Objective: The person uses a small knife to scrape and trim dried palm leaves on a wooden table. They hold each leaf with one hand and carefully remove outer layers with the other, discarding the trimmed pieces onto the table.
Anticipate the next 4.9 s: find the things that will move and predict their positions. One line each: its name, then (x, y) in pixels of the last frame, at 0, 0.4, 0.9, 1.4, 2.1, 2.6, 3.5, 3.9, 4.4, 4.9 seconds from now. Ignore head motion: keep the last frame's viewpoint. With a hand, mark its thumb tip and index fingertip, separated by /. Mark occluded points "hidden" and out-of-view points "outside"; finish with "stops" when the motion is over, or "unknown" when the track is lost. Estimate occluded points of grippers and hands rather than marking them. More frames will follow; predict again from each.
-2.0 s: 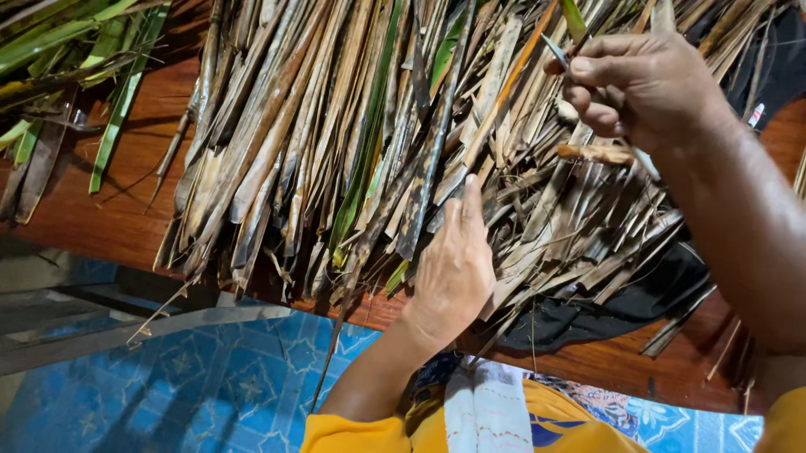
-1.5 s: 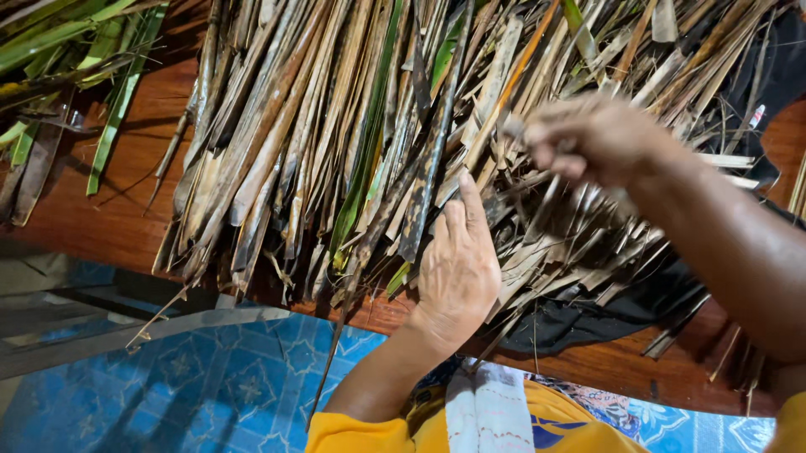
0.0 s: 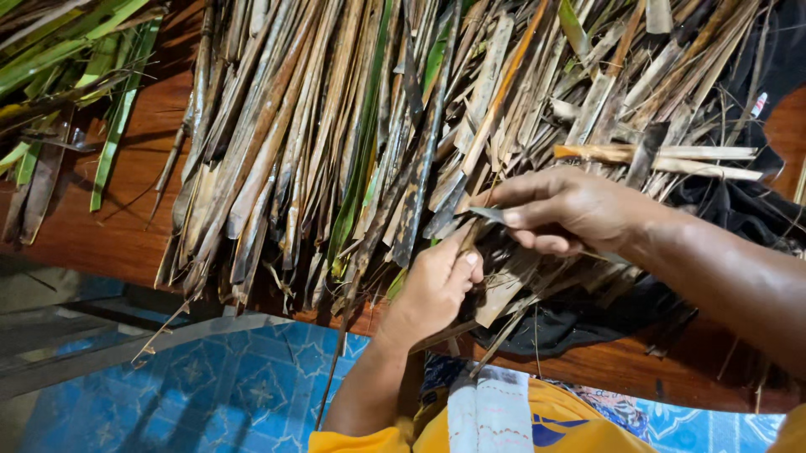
small knife: (557, 237) (603, 153) (576, 219) (578, 186) (562, 218) (584, 196) (579, 199) (587, 198) (596, 180) (563, 242)
dried palm leaf with thin midrib: (471, 233) (465, 246) (484, 259) (472, 259) (460, 268) (463, 271) (472, 263) (470, 260) (470, 261) (460, 264)
left hand: (473, 254)/(491, 240) (463, 257)/(477, 217) (496, 212)/(502, 207) (482, 215)/(495, 210) (479, 230)/(496, 231) (470, 241)/(484, 239) (476, 240)/(490, 239) (471, 242)/(483, 238) (470, 249)/(482, 247) (465, 245)/(480, 244)
right hand: (512, 223)/(476, 212) (560, 105)/(534, 100) (526, 195)/(501, 190) (535, 152)/(514, 136) (518, 187)/(493, 189) (533, 153)/(510, 137) (528, 147)/(504, 143) (531, 146)/(505, 142) (544, 121)/(529, 130) (505, 214)/(473, 197)

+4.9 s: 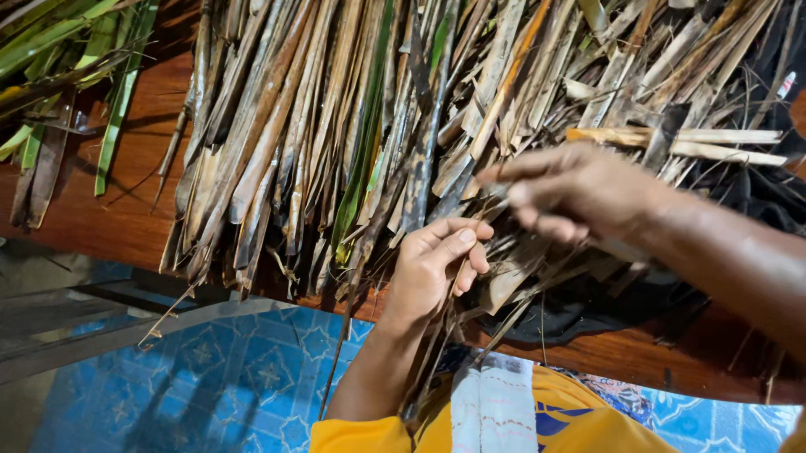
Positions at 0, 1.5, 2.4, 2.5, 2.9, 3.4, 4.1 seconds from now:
small knife: (573, 230) (611, 170) (562, 243) (591, 204) (588, 193) (590, 191) (569, 236)
dried palm leaf with thin midrib: (466, 252) (475, 243) (473, 238) (476, 239) (469, 232) (488, 204) (476, 203)
left hand: (472, 232)/(488, 232) (471, 240)/(484, 237) (470, 238)/(478, 229) (470, 240)/(479, 234) (460, 240)/(467, 220) (484, 206)/(487, 200) (475, 208)/(471, 200)
right hand: (514, 201)/(481, 183) (549, 98)/(551, 119) (499, 213)/(485, 222) (527, 150)/(526, 157) (528, 134)/(520, 138) (544, 132)/(529, 133) (514, 203)/(487, 189)

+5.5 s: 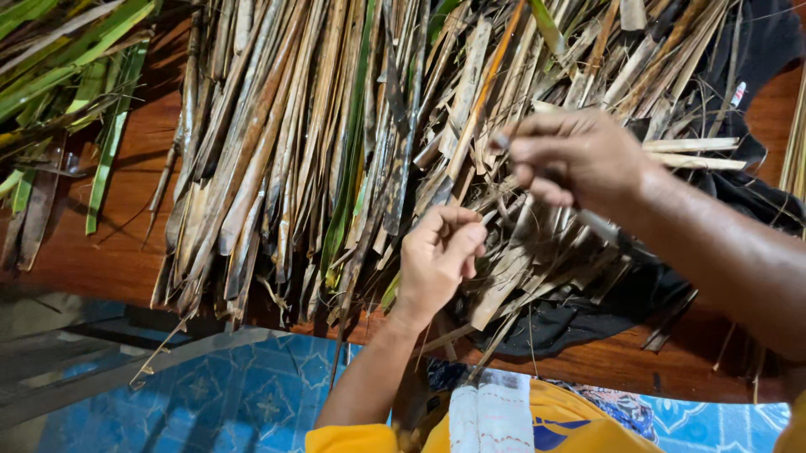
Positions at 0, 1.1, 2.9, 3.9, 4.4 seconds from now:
small knife: (567, 201) (585, 193) (684, 96) (582, 237) (629, 125)
dried palm leaf with thin midrib: (471, 220) (493, 188) (451, 264) (482, 238) (479, 255)
left hand: (477, 232)/(480, 226) (497, 187)/(499, 190) (442, 276)/(445, 278) (480, 243)/(482, 244) (473, 263)/(479, 266)
right hand: (513, 147)/(498, 154) (532, 156)/(511, 147) (597, 90)/(578, 91) (525, 200)/(494, 185) (594, 48)/(568, 43)

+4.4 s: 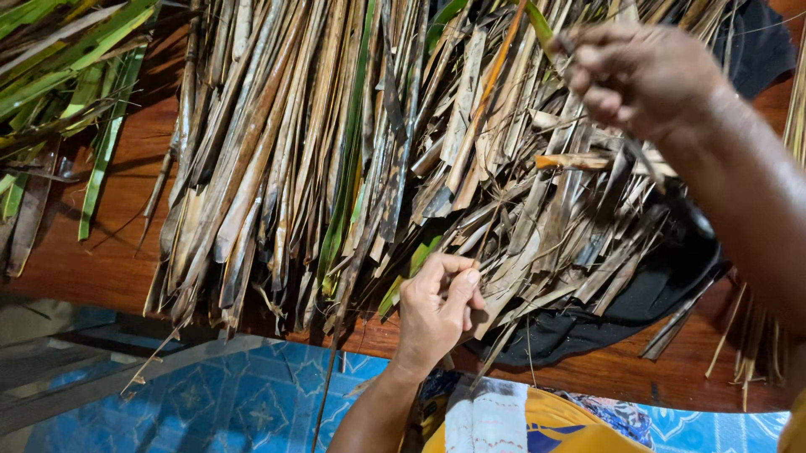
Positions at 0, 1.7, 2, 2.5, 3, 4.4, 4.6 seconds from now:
small knife: (625, 136) (676, 127) (560, 250) (761, 123) (547, 281) (639, 237) (639, 237)
dried palm leaf with thin midrib: (476, 264) (445, 264) (472, 259) (435, 292) (468, 260) (156, 354) (243, 309)
left hand: (470, 272)/(476, 275) (439, 271)/(450, 274) (475, 261)/(482, 264) (423, 293)/(433, 295) (466, 266)/(469, 266) outside unknown
right hand: (590, 59)/(565, 54) (625, 53)/(638, 65) (514, 230)/(484, 227) (667, 40)/(707, 17) (494, 250)/(469, 245) (586, 176)/(574, 195) (585, 181)/(573, 190)

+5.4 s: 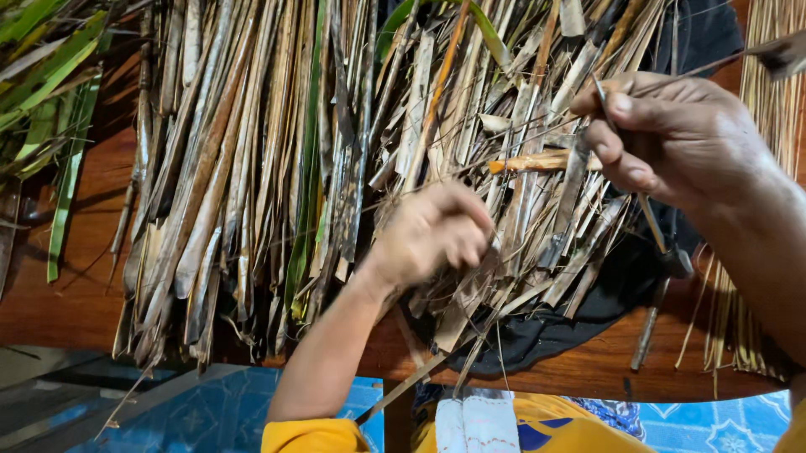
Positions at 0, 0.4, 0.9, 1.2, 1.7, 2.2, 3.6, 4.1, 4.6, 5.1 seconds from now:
small knife: (640, 189) (644, 193) (621, 219) (658, 162) (603, 201) (595, 190) (615, 162) (615, 156) (591, 190) (639, 157)
dried palm leaf with thin midrib: (510, 148) (513, 161) (497, 194) (458, 218) (510, 169) (495, 179) (386, 176) (438, 178) (442, 155) (500, 194)
left hand: (470, 235)/(486, 215) (494, 169)/(500, 151) (480, 208)/(493, 198) (442, 230)/(451, 222) (511, 185)/(519, 174) (493, 189)/(498, 190) (378, 184)/(385, 196) (411, 189)/(428, 191) (440, 161)/(437, 155) (484, 199)/(494, 197)
right hand: (608, 104)/(584, 109) (621, 107)/(594, 123) (566, 158)/(546, 163) (643, 71)/(620, 58) (556, 146)/(535, 125) (554, 157)/(526, 125) (567, 110)/(551, 79) (594, 97)/(575, 69) (562, 150)/(536, 93) (604, 132)/(611, 116)

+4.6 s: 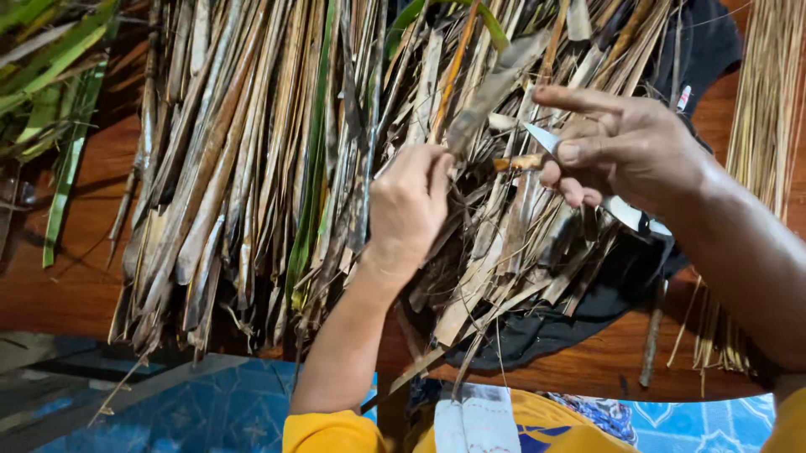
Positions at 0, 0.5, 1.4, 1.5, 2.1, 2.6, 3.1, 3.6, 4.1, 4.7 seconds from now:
small knife: (594, 189) (642, 158) (642, 165) (626, 167) (603, 198) (590, 217) (602, 208) (673, 152) (614, 191) (626, 184)
dried palm leaf with thin midrib: (447, 151) (505, 190) (333, 114) (360, 120) (489, 169) (490, 178) (493, 178) (504, 188) stops
short mottled leaf piece: hidden (577, 142) (581, 164) (545, 152) (520, 143) stops
left hand: (446, 157)/(443, 151) (489, 194)/(498, 193) (331, 121)/(333, 114) (349, 125)/(359, 118) (481, 181)/(485, 169) (486, 186)/(492, 181) (489, 186)/(491, 185) (497, 198)/(500, 203) stops
right hand: (567, 148)/(543, 93) (609, 132)/(616, 117) (595, 144)/(589, 123) (591, 128)/(571, 90) (566, 134)/(541, 105) (542, 164)/(510, 152) (552, 154)/(522, 138) (644, 75)/(619, 57) (561, 142)/(551, 155) (581, 129)/(566, 130)

